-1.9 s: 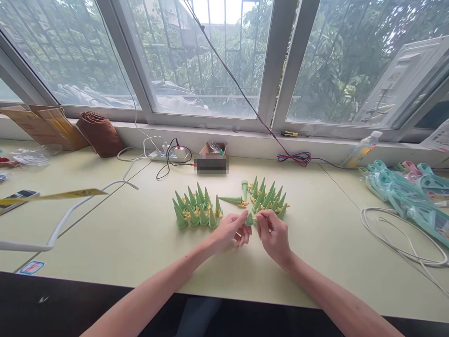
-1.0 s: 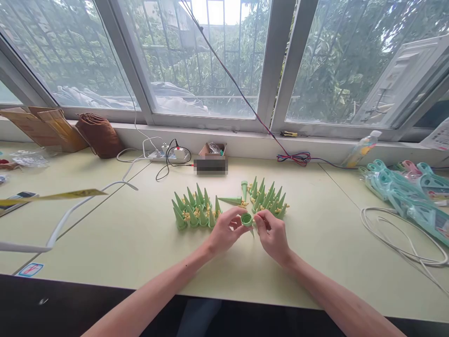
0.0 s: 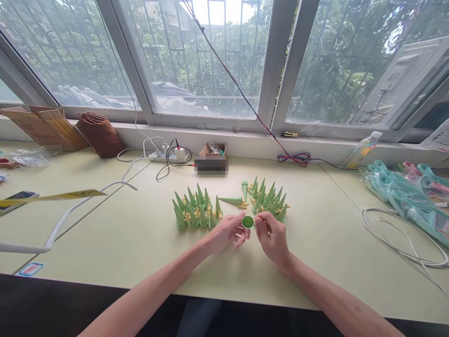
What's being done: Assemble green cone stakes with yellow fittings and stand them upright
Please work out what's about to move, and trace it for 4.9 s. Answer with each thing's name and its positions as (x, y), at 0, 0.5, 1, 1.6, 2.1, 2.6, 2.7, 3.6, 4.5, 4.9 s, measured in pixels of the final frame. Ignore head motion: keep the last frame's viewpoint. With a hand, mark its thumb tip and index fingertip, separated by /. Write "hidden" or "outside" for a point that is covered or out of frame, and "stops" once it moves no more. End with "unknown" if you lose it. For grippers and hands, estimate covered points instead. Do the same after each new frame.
green cone stake with yellow fitting: (248, 222) (249, 216) (252, 219) (248, 226) (249, 220) (250, 217) (248, 220) (248, 216) (247, 215) (245, 212)
left hand: (245, 212)/(249, 234) (252, 226)/(255, 224) (251, 222)/(258, 216) (249, 216)/(248, 229) (251, 222)/(253, 219) (244, 207)/(246, 230) (245, 206)/(247, 234) (251, 224)/(256, 224) (248, 221)/(256, 213) (247, 219)/(254, 213)
right hand: (258, 220)/(257, 225) (258, 217)/(257, 224) (259, 215)/(257, 223) (258, 218)/(257, 225) (257, 217)/(257, 226) (260, 216)/(258, 223) (258, 217)/(256, 225) (255, 219)/(254, 227) (250, 225)/(251, 235) (249, 224)/(248, 232)

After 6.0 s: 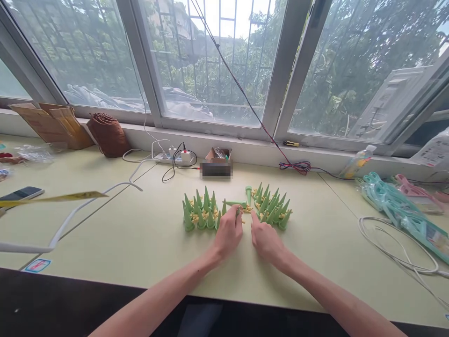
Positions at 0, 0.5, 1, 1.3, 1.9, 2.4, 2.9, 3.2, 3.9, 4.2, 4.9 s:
left hand: (241, 214)/(245, 211) (241, 213)/(244, 211) (242, 214)/(246, 213) (243, 214)/(245, 215) (248, 214)/(247, 209) (250, 216)/(244, 211) (247, 218)/(245, 226) (245, 214)/(241, 224) (249, 216)/(243, 227) (250, 216)/(246, 226) (250, 218)/(250, 222)
right hand: (256, 230)/(251, 212) (251, 219)/(248, 214) (254, 223)/(247, 219) (256, 229)/(249, 225) (256, 229)/(258, 233) (261, 222)/(258, 224) (260, 221)/(259, 226) (260, 221)/(257, 223) (256, 225)/(253, 225) stops

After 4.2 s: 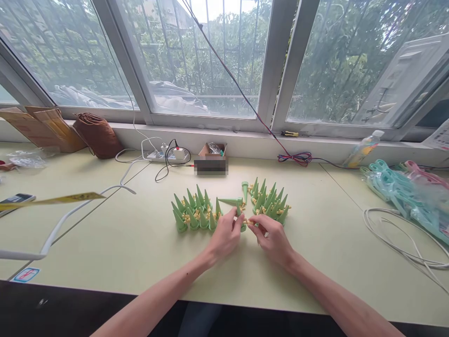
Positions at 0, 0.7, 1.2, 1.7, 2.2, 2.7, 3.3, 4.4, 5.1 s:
right hand: (252, 225)/(249, 225) (252, 226)/(250, 224) (251, 227)/(249, 225) (251, 226)/(252, 231) (251, 226)/(259, 238) (251, 227)/(255, 236) (251, 227)/(252, 232) stops

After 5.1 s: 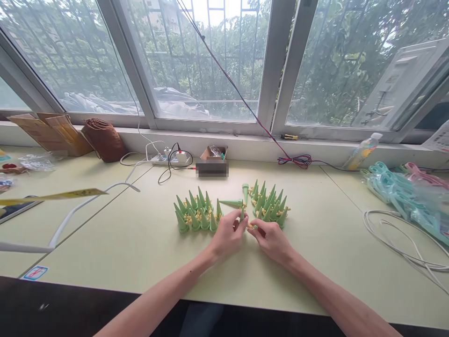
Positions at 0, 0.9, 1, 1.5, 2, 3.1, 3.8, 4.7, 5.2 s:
green cone stake with yellow fitting: (242, 216) (243, 189) (243, 192) (242, 197) stops
green cone stake: (233, 203) (233, 203) (233, 203) (233, 203) (237, 207) (249, 237) (246, 243) stops
small yellow valve fitting: (245, 207) (245, 207) (245, 207) (245, 207) (246, 210) (256, 242) (251, 239) (252, 227) (251, 222)
left hand: (249, 219)/(249, 223) (243, 184)/(245, 191) (243, 187)/(244, 193) (243, 194)/(243, 199) (245, 210)/(244, 209) (253, 235)/(258, 236) (250, 230)/(241, 242) (252, 223)/(251, 232) (248, 213)/(244, 227)
right hand: (251, 229)/(251, 233) (248, 231)/(256, 243) (248, 232)/(255, 243) (248, 233)/(255, 243) (249, 233)/(256, 243) (257, 226)/(262, 237) (255, 239)/(257, 241) (254, 228)/(254, 230) (255, 226)/(253, 223)

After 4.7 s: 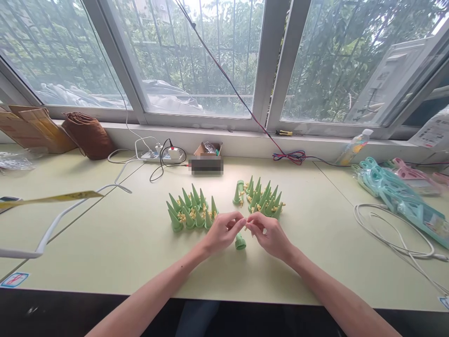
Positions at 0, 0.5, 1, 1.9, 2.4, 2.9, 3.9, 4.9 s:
green cone stake: (240, 241) (240, 241) (240, 241) (240, 239) (240, 234) (238, 223) (239, 214) (237, 214)
small yellow valve fitting: (246, 224) (245, 219) (246, 219) (256, 211) (259, 209) (258, 210) (253, 212) (246, 219)
left hand: (246, 220)/(246, 229) (242, 210)/(238, 224) (243, 213)/(240, 225) (250, 230)/(244, 233) (252, 242)/(245, 236) (245, 229)/(246, 214) (244, 215)/(247, 213) (241, 212)/(241, 214)
right hand: (249, 224)/(249, 227) (250, 223)/(248, 219) (246, 223)/(246, 217) (257, 213)/(255, 215) (259, 211)/(258, 212) (257, 212)/(257, 212) (254, 214)/(254, 215) (248, 221)/(247, 221)

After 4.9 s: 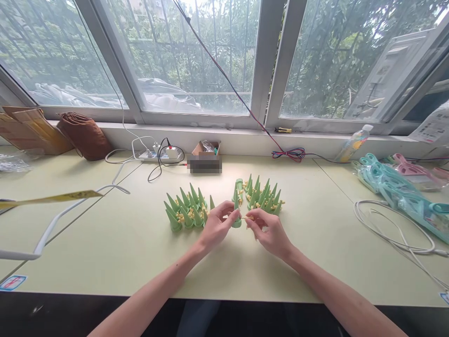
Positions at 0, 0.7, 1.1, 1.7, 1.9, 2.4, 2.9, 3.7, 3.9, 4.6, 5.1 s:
left hand: (240, 211)/(240, 213) (243, 214)/(239, 216) (244, 219)/(243, 222) (242, 212)/(237, 215) (243, 214)/(238, 217) (248, 221)/(245, 221) (244, 217)/(243, 217) (242, 211)/(241, 214) (244, 214)/(243, 216) stops
right hand: (248, 220)/(246, 220) (247, 222)/(245, 224) (247, 223)/(248, 227) (246, 223)/(246, 219) (248, 221)/(248, 224) (249, 218)/(249, 223) (248, 221)/(248, 226) (246, 226)/(245, 220) (247, 224)/(248, 227) (248, 221)/(246, 218) (248, 221)/(249, 229)

